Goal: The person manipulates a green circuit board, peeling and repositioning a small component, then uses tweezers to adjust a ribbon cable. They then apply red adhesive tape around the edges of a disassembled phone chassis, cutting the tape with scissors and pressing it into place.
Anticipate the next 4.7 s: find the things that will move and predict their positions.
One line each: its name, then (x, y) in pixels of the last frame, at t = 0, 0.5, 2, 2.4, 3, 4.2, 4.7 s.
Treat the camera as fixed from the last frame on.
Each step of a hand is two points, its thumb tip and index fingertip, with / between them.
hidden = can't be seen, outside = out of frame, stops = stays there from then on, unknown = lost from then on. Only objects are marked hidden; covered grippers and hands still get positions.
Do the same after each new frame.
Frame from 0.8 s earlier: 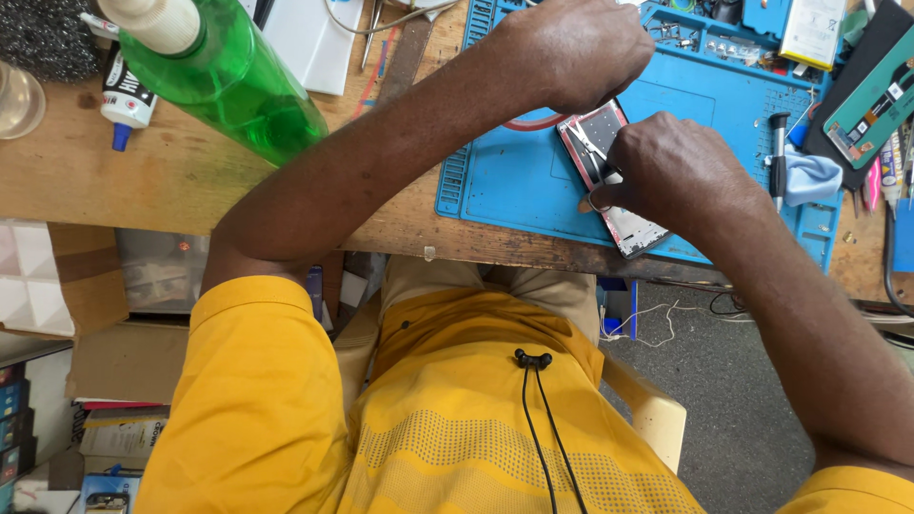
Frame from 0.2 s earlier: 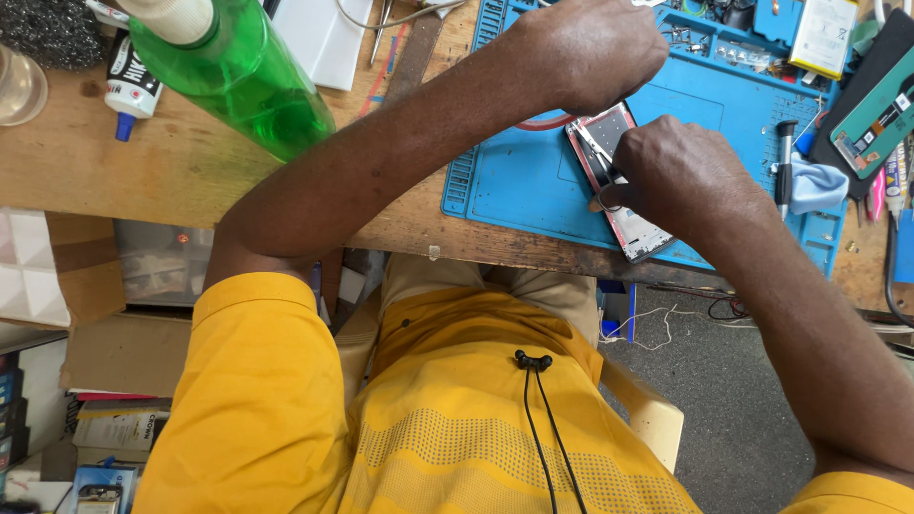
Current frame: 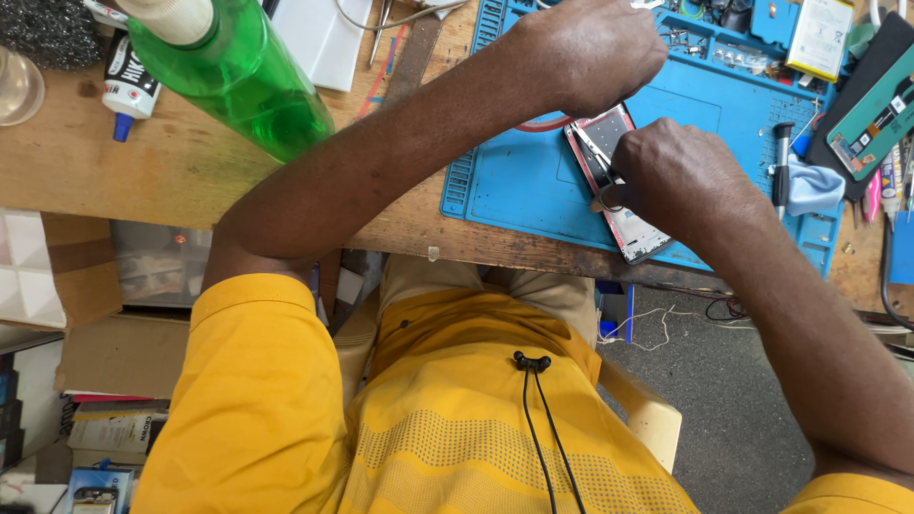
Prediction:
red adhesive tape roll: (546, 120) (545, 121) (543, 111) (567, 101) (618, 80) (804, 28) (804, 28)
small silver scissors: (604, 160) (602, 162) (603, 178) hidden hidden (717, 190) (717, 190)
right hand: (603, 208)/(635, 193) (602, 205)/(630, 199) (596, 217)/(629, 207) (680, 210)/(712, 162) (683, 125)/(686, 108) (596, 156)/(576, 127) (727, 79)/(733, 56)

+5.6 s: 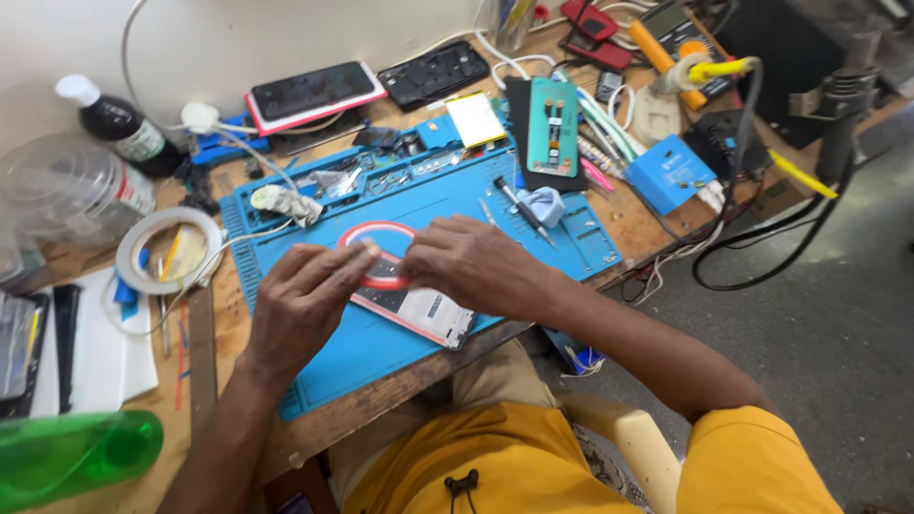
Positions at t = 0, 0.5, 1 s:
red adhesive tape roll: (380, 254) (252, 279) (209, 328)
left hand: (353, 280)/(364, 247) (235, 307)/(226, 292) (206, 362)/(199, 341)
right hand: (424, 279)/(419, 265) (552, 214)/(547, 191) (506, 207)/(506, 197)

